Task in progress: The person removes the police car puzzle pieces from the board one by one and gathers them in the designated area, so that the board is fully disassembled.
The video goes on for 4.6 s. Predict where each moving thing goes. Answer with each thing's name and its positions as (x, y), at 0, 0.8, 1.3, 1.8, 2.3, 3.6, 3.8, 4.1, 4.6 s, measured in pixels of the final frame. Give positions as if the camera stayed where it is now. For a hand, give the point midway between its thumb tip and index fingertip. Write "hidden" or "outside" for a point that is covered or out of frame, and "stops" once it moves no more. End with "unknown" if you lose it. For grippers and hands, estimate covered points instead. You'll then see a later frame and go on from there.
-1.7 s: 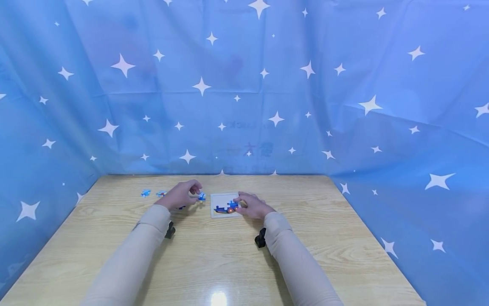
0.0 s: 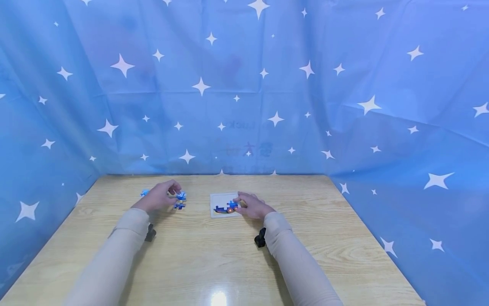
blue and white puzzle piece: (181, 196) (173, 198) (167, 199) (162, 200) (158, 204) hidden hidden hidden (159, 203)
left hand: (185, 196) (174, 198) (169, 199) (164, 201) (161, 203) (171, 199) (179, 196) (192, 195) (218, 196)

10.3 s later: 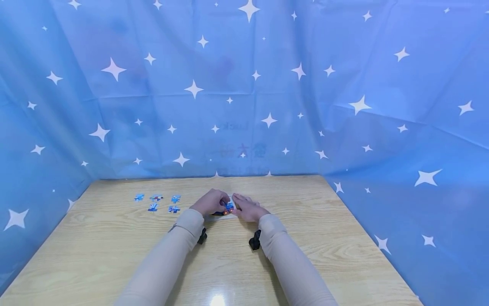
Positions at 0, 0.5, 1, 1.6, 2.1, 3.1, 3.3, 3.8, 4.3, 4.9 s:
blue puzzle piece: (230, 206) (227, 204) (223, 203) (217, 201) (212, 200) (202, 199) (199, 199) (191, 199) (184, 198) (176, 199)
left hand: (235, 206) (233, 203) (229, 202) (223, 199) (218, 198) (206, 199) (204, 199) (196, 197) (189, 196) (181, 196)

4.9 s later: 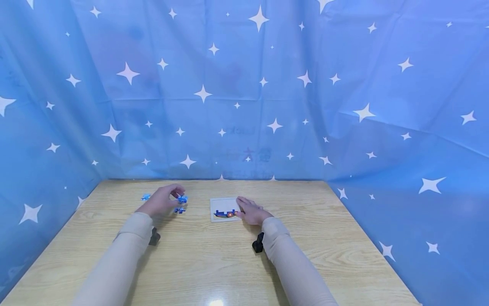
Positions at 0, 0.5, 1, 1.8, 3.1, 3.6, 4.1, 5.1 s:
blue puzzle piece: (183, 200) (175, 199) (168, 200) (154, 200) (140, 207) stops
left hand: (188, 197) (180, 197) (173, 198) (160, 199) (145, 206) (143, 205) (143, 204) (154, 197)

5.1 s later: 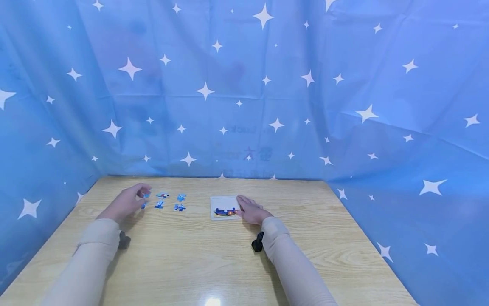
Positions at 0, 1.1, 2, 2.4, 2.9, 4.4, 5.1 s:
left hand: (154, 195) (197, 196) (225, 207) (225, 210) stops

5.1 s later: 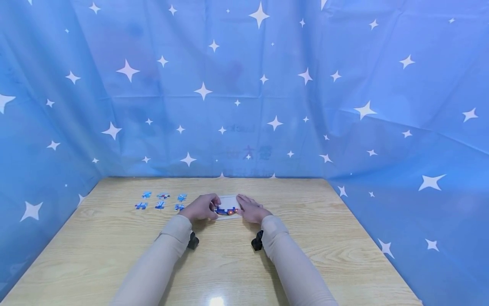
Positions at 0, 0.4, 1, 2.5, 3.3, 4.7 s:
dark blue corner puzzle piece: (219, 211) (218, 211) (218, 210) (217, 207) (208, 208) (192, 209)
left hand: (224, 212) (224, 212) (224, 211) (222, 208) (213, 210) (194, 210)

